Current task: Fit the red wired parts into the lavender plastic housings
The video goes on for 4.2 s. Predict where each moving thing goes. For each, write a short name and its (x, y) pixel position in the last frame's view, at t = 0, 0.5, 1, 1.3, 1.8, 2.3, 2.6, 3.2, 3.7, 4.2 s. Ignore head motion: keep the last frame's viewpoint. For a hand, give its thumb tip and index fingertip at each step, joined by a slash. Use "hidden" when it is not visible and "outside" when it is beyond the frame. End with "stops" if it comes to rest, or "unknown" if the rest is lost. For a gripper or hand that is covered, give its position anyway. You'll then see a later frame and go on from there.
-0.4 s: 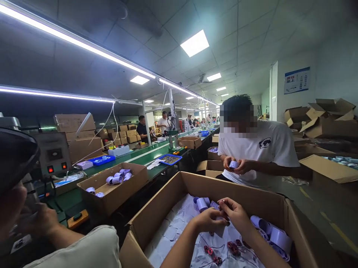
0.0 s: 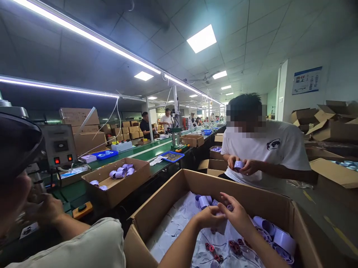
lavender plastic housing: (220, 225) (214, 217) (210, 205) (209, 203) (198, 191) (203, 195) (204, 196) (215, 200) (216, 198) (221, 204)
red wired part: (222, 208) (219, 204) (227, 198) (227, 199) (221, 202) (216, 205) (215, 206) (217, 199) (217, 198) hidden
left hand: (227, 218)/(228, 218) (216, 198)/(222, 207) (209, 191)/(213, 197) (210, 190)/(214, 195) (204, 197)/(196, 178) (204, 200)/(204, 189) (206, 202)/(207, 190) (212, 203)/(219, 196) (215, 202)/(220, 195) (220, 209)/(226, 203)
right hand: (219, 202)/(217, 197) (219, 208)/(214, 203) (223, 200)/(221, 193) (230, 198)/(227, 195) (221, 206)/(218, 200) (214, 210)/(210, 206) (214, 212)/(210, 209) (216, 203)/(213, 200) (218, 201)/(218, 203) (227, 206)/(220, 203)

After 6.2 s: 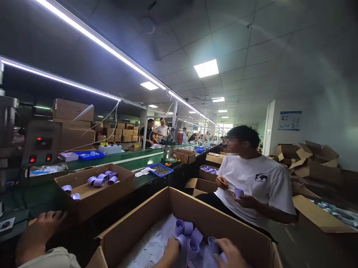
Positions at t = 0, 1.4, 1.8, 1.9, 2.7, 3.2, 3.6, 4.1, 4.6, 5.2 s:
lavender plastic housing: (181, 243) hidden (187, 226) (185, 229) (190, 240) (185, 242) (184, 240) (188, 236) (186, 237) (189, 227)
red wired part: hidden (186, 249) (197, 233) (199, 232) (195, 234) (192, 235) (192, 234) (194, 226) (193, 229) (197, 228)

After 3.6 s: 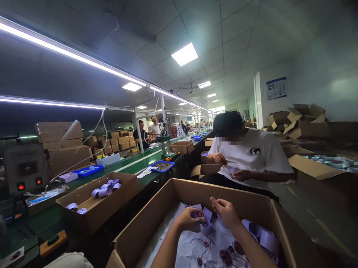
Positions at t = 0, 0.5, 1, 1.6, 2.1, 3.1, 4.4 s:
lavender plastic housing: (195, 222) (197, 217) (196, 219) (197, 210) (191, 203) (192, 200) (200, 207)
red wired part: (201, 214) (201, 207) (201, 210) (204, 208) (208, 194) (204, 202) (200, 204)
left hand: (204, 220)/(203, 220) (205, 212)/(206, 215) (205, 218)/(204, 221) (203, 217)/(200, 200) (193, 210)/(191, 189) (197, 204)/(191, 193) (198, 208)/(199, 200)
right hand: (210, 197)/(215, 208) (200, 210)/(198, 208) (201, 210)/(198, 208) (206, 205)/(205, 207) (207, 196)/(207, 191) (200, 204)/(199, 200) (200, 210)/(199, 210)

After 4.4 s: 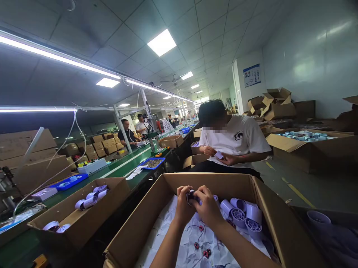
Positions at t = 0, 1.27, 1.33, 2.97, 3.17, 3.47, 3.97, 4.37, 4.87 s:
lavender plastic housing: hidden hidden hidden (183, 198) (189, 201) (196, 213) (191, 211) (189, 206) (181, 194)
red wired part: hidden hidden hidden hidden hidden (204, 202) (203, 198) (205, 192) (195, 195)
left hand: (191, 199)/(191, 191) (198, 206)/(196, 196) (198, 205)/(195, 194) (186, 193)/(182, 198) (190, 197)/(185, 198) (198, 209)/(201, 200) (194, 206)/(199, 192) (190, 196)/(191, 188) (187, 198)/(182, 188)
right hand: (192, 200)/(192, 200) (199, 202)/(192, 190) (196, 202)/(192, 189) (201, 232)/(199, 234) unknown

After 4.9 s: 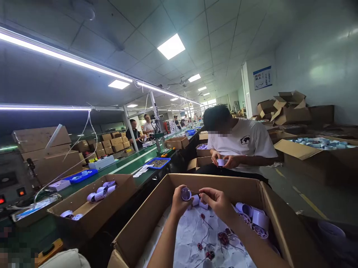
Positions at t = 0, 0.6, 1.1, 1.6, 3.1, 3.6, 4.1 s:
lavender plastic housing: (186, 194) (191, 196) (194, 196) (195, 198) (197, 196) (199, 199) (200, 199)
red wired part: (200, 196) (198, 201) (195, 205) (196, 203) (198, 193) (199, 197) (197, 200)
left hand: (192, 199)/(186, 188) (192, 199)/(191, 190) (194, 203)/(193, 188) (196, 202)/(195, 191) (199, 198)/(198, 191) (203, 201)/(199, 192) (202, 198)/(198, 193)
right hand: (200, 195)/(197, 193) (197, 203)/(192, 201) (197, 208)/(191, 208) (197, 207)/(193, 205) (199, 199)/(200, 197) (199, 200)/(197, 192) (198, 201)/(199, 190)

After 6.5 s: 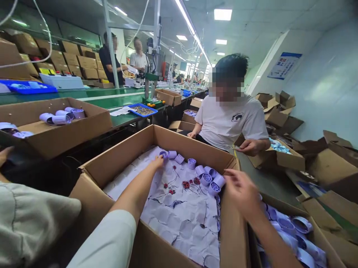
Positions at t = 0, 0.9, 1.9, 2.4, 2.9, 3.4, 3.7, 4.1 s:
lavender plastic housing: hidden (167, 148) (156, 166) (160, 166) (167, 147) (172, 151) stops
red wired part: hidden (170, 166) (182, 162) (186, 160) (184, 161) (181, 163) stops
right hand: (225, 177)/(223, 173) (172, 167)/(168, 168) (180, 162)/(179, 161) (191, 159)/(186, 155) (185, 164)/(183, 158) (181, 167)/(180, 161) (178, 169)/(178, 162) (178, 168)/(178, 161)

